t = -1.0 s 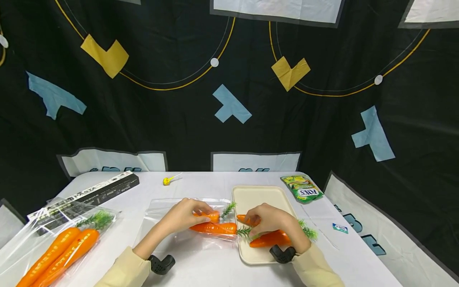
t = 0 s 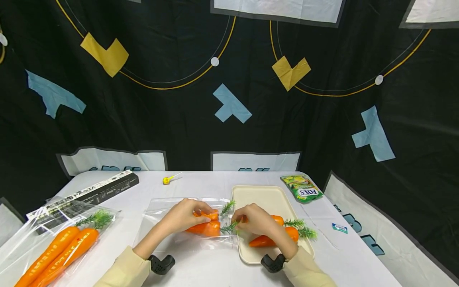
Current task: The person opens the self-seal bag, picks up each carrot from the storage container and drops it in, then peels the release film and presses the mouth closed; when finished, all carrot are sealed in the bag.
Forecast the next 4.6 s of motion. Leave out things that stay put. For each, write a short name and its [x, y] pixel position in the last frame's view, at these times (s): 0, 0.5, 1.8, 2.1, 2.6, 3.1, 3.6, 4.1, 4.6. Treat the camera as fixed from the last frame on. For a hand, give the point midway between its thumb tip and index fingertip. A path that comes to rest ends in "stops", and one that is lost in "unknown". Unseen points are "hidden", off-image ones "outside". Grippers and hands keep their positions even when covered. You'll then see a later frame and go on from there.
clear self-seal bag: [186, 225] [186, 224] [193, 230] [193, 230] [193, 229] [195, 227] [198, 217] [203, 209] [204, 199]
orange carrot with green top: [204, 229] [199, 231] [191, 230] [191, 230] [191, 230] [190, 233] [194, 231] [207, 222] [207, 219]
orange carrot with green top: [207, 215] [207, 215] [207, 215] [207, 215] [207, 215] [195, 220] [191, 216] [187, 215] [182, 214]
left hand: [206, 215] [207, 217] [203, 205] [204, 204] [208, 204] [205, 203] [196, 189] [190, 179] [184, 171]
right hand: [229, 225] [220, 226] [231, 257] [229, 259] [230, 252] [234, 238] [241, 216] [250, 195] [254, 185]

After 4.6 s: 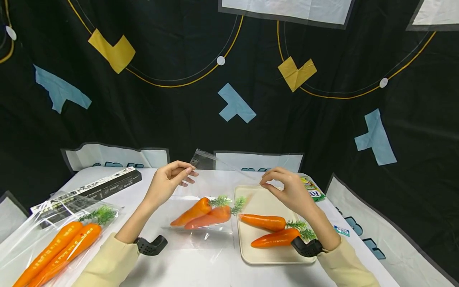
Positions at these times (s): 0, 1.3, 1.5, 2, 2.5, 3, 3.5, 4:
clear self-seal bag: [208, 198] [200, 204] [200, 206] stops
orange carrot with green top: [210, 218] [194, 226] [195, 228] [199, 230] stops
orange carrot with green top: [194, 212] [186, 217] [187, 218] stops
thin clear release film strip: hidden hidden hidden hidden hidden hidden [228, 170] [239, 174]
left hand: [188, 170] [201, 177] stops
right hand: [258, 185] [228, 170] [222, 168] [220, 169] [221, 170] [222, 172] [227, 168] [238, 171]

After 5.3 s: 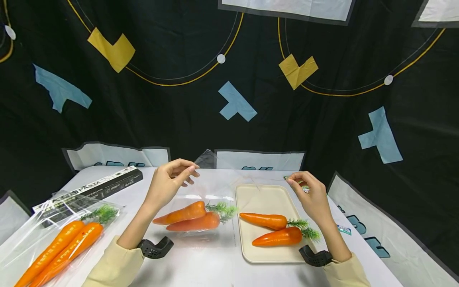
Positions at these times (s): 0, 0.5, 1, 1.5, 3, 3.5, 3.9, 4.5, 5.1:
clear self-seal bag: [198, 199] [197, 196] [195, 195] [192, 194] [195, 193] [186, 190] [186, 194] stops
orange carrot with green top: [196, 223] [195, 222] [195, 221] [193, 219] [197, 218] [183, 213] [186, 220] stops
orange carrot with green top: [183, 214] [182, 212] [181, 211] [179, 209] [182, 209] [171, 208] [174, 210] stops
thin clear release film strip: [269, 182] [280, 182] [289, 184] [296, 187] [300, 191] [307, 199] [329, 204] [336, 207] [328, 215]
left hand: [191, 168] [189, 166] [185, 164] [181, 162] [181, 161] [179, 161] [181, 163] [183, 164] [185, 164]
right hand: [283, 180] [300, 182] [312, 183] [321, 188] [324, 192] [326, 194] [336, 196] [343, 198] [333, 208]

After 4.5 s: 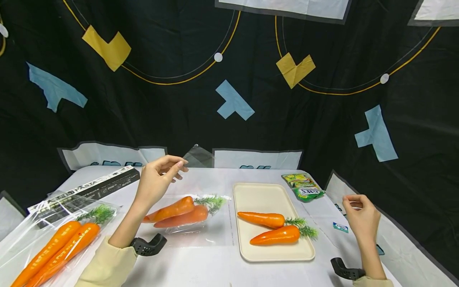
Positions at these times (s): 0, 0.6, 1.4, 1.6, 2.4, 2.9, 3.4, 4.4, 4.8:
clear self-seal bag: [185, 193] [186, 194] [186, 194] [187, 194] [199, 198] [204, 196] [213, 198] [211, 207] [212, 208]
orange carrot with green top: [184, 218] [185, 219] [186, 219] [188, 220] [200, 219] [207, 218] [221, 220] [219, 224] [219, 223]
orange carrot with green top: [171, 210] [173, 210] [173, 210] [175, 211] [184, 213] [190, 213] [204, 217] stops
thin clear release film strip: [333, 206] [325, 213] [315, 221] [312, 214] hidden hidden hidden hidden hidden
left hand: [180, 163] [182, 164] [182, 164] [183, 164] [187, 165] [185, 164] [182, 168] [177, 173] [182, 177]
right hand: [340, 196] [330, 206] [315, 218] [309, 211] [245, 192] [247, 184] [254, 178] [248, 184] [244, 185]

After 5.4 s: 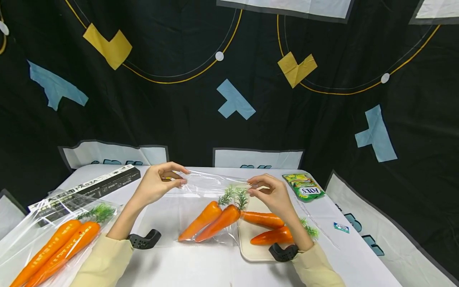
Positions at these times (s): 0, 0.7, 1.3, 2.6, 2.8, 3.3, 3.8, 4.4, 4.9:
clear self-seal bag: [212, 207] [206, 201] [166, 197] [146, 197] [143, 199] [140, 202] stops
orange carrot with green top: [219, 222] [214, 216] [177, 211] [153, 209] [151, 212] [147, 214] stops
orange carrot with green top: [202, 220] [196, 213] [157, 210] [135, 209] [133, 212] stops
left hand: [181, 177] [174, 173] [136, 165] [120, 163] [120, 166] [118, 167] [120, 172] [127, 167] [181, 189]
right hand: [244, 186] [238, 184] [200, 171] [179, 169] [178, 173] [180, 174] [179, 180] [199, 184] [221, 196]

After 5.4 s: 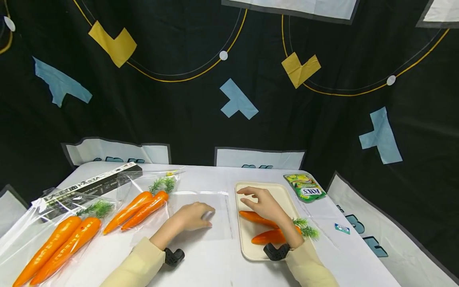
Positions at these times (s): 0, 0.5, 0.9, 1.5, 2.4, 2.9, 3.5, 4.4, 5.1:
clear self-seal bag: [191, 218] [193, 221] [188, 226] [191, 226] [190, 225] [195, 222] [202, 218] [217, 208] [224, 201]
left hand: [207, 216] [210, 221] [209, 218] [197, 209] [203, 219] [201, 211] [201, 198] [234, 196] [228, 183]
right hand: [233, 195] [232, 200] [225, 214] [216, 234] [218, 230] [224, 217] [236, 201] [240, 197] [263, 181]

